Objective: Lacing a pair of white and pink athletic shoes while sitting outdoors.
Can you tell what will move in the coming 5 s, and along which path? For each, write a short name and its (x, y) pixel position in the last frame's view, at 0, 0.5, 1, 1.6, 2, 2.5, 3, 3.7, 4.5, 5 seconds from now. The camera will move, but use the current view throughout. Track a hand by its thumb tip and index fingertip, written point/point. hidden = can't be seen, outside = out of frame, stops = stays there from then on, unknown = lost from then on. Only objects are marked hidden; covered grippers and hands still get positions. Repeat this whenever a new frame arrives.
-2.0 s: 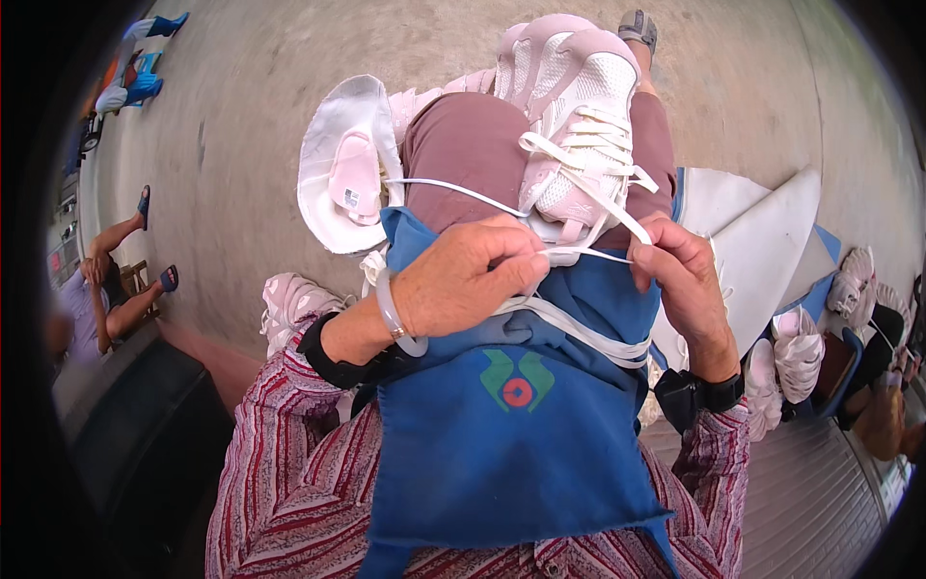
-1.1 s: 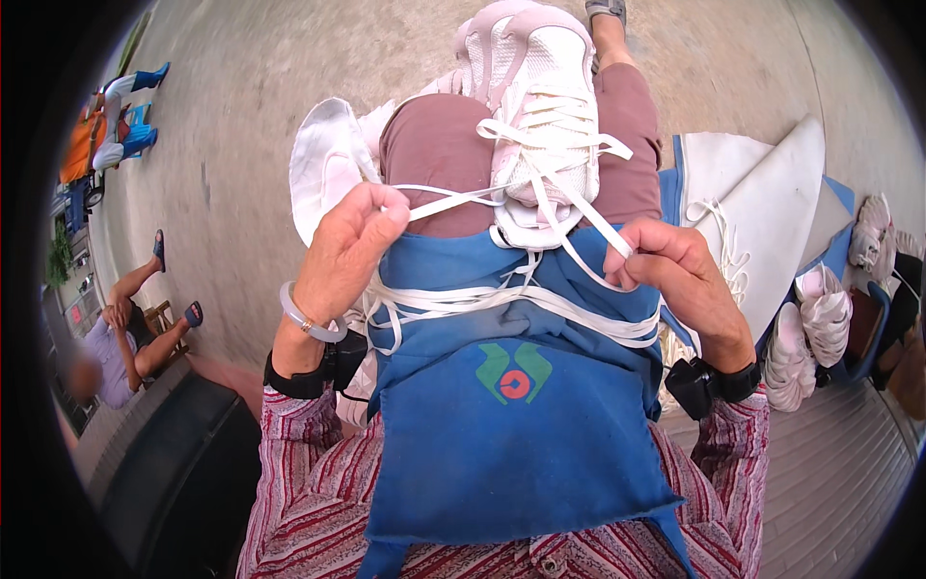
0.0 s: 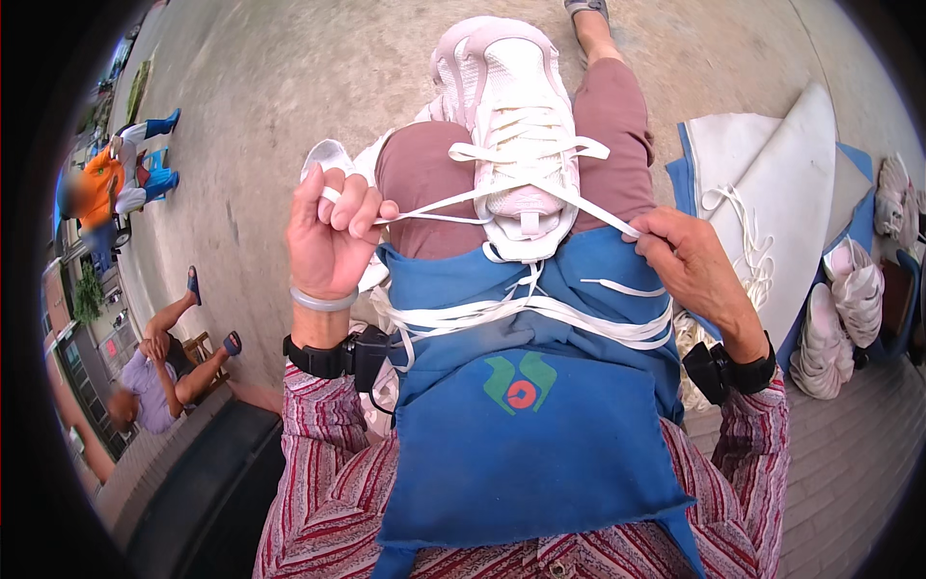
left hand: (318, 171)/(318, 221) (404, 202)/(404, 187) (398, 190)/(397, 190) (433, 216)/(430, 212) (422, 203)/(428, 186) (438, 184)/(442, 170) (450, 236)/(453, 229) (472, 171)/(478, 166) (481, 178)/(471, 173) (508, 191)/(495, 164)
right hand: (649, 239)/(636, 236) (652, 226)/(645, 215) (641, 280)/(624, 268) (617, 250)/(619, 243) (633, 176)/(632, 167) (609, 176)/(607, 169) (591, 180)/(594, 178) (596, 200)/(607, 169) (592, 194)/(598, 172) (585, 192)/(574, 179)

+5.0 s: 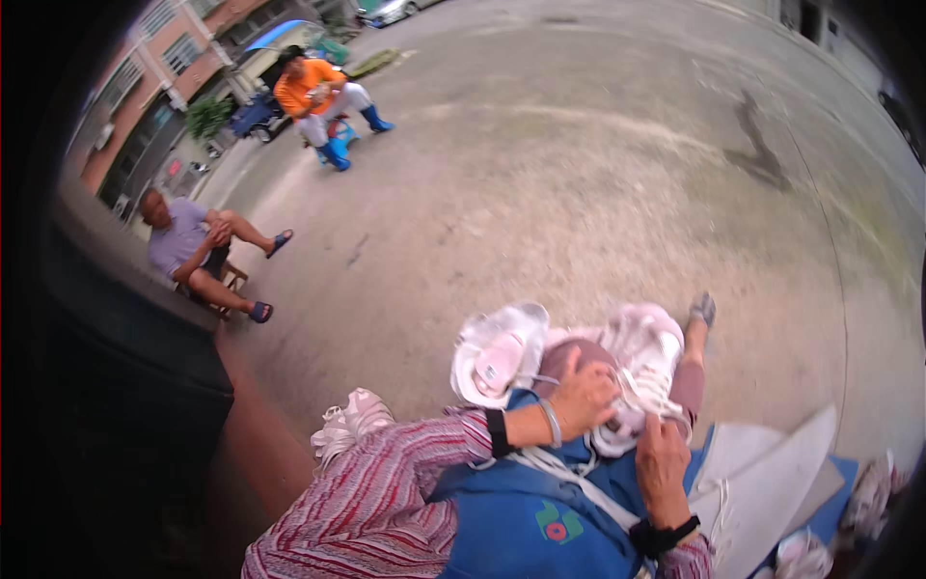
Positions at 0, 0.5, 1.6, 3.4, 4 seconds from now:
left hand: (612, 411)/(617, 393) (620, 404)/(626, 391) (619, 402)/(623, 391) (605, 394)/(605, 387) (594, 421)/(615, 404)
right hand: (650, 434)/(650, 424) (653, 432)/(656, 417) (628, 423)/(634, 413) (655, 413)/(671, 412) (661, 386)/(663, 390)

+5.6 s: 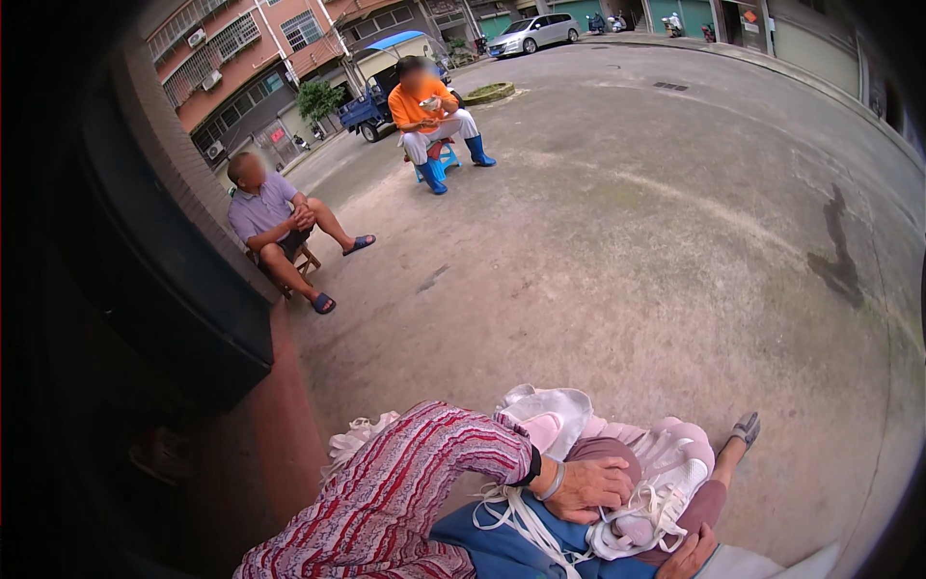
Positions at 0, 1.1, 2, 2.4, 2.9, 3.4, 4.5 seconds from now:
right hand: (695, 536)/(704, 524) (682, 519)/(698, 514) (666, 540)/(693, 529) (668, 539)/(696, 530) stops

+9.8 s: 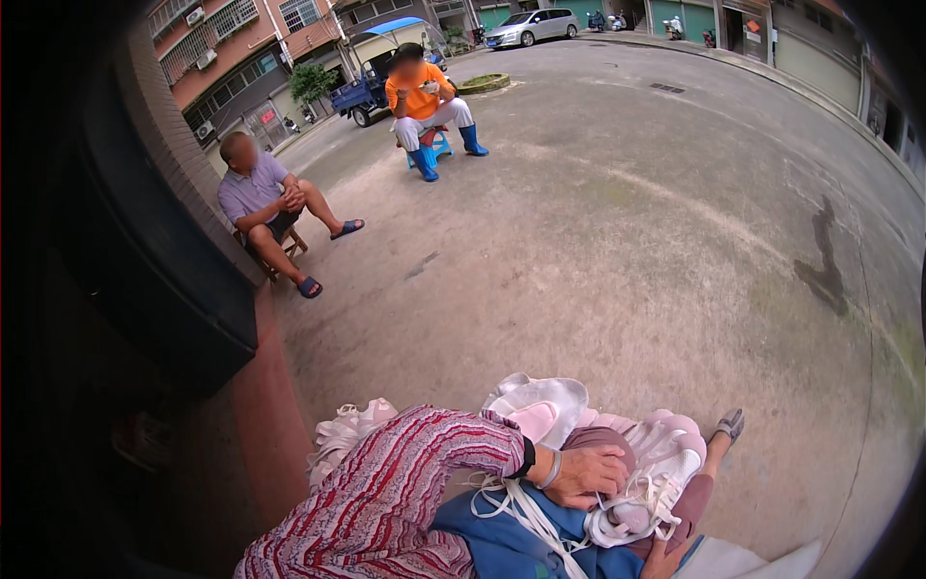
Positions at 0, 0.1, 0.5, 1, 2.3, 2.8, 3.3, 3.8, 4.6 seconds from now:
right hand: (667, 527)/(686, 521) (667, 528)/(688, 522) (665, 526)/(685, 520) (667, 524)/(687, 521) (664, 527)/(684, 523) (668, 525)/(682, 518) (664, 525)/(690, 521) (664, 524)/(690, 521) (705, 528)/(708, 520)

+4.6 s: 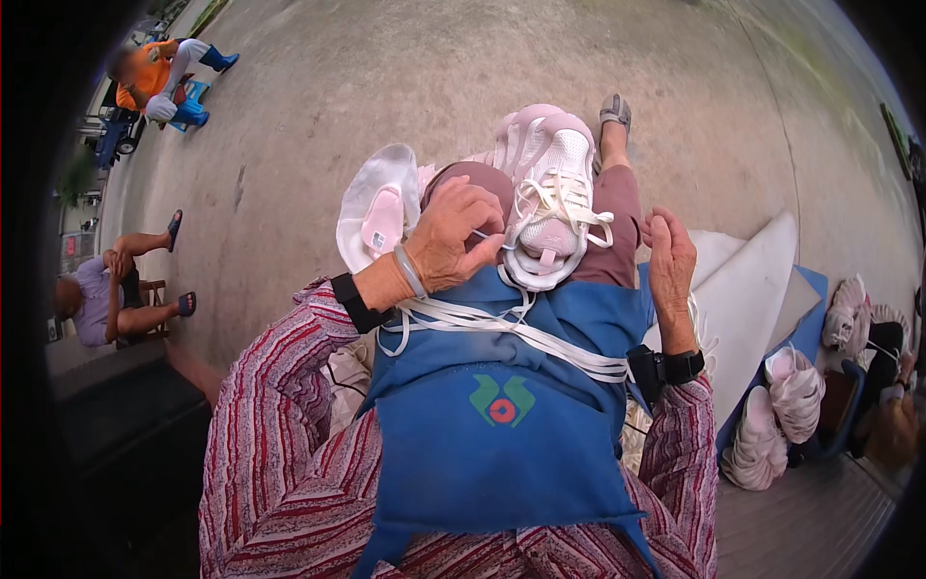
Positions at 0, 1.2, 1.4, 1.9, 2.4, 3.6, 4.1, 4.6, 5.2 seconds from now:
white and pink shoe upper: (554, 203) (577, 204) (579, 185) (376, 204) (389, 190) stops
white shoelace: (560, 203) (533, 214) (524, 178) hidden hidden hidden hidden hidden hidden
white and pink shoe upper: hidden (506, 145) (506, 145) (531, 186) (542, 192) (553, 192) (552, 193) (550, 171) (548, 189)
left hand: (495, 239)/(496, 224) (567, 299)/(560, 281) (557, 247)/(552, 266) (331, 230)/(354, 233) (439, 176)/(437, 171) (522, 173)/(517, 150) (536, 166)/(530, 176) (573, 206)/(574, 208) (511, 312)/(519, 290)
right hand: (654, 220)/(653, 211) (626, 183)/(588, 176) (617, 183)/(591, 170) (572, 193)/(563, 191) (581, 193)/(598, 190) (572, 217)/(581, 215) (575, 226)/(579, 217) (570, 226)/(570, 215) (555, 209)/(563, 199)

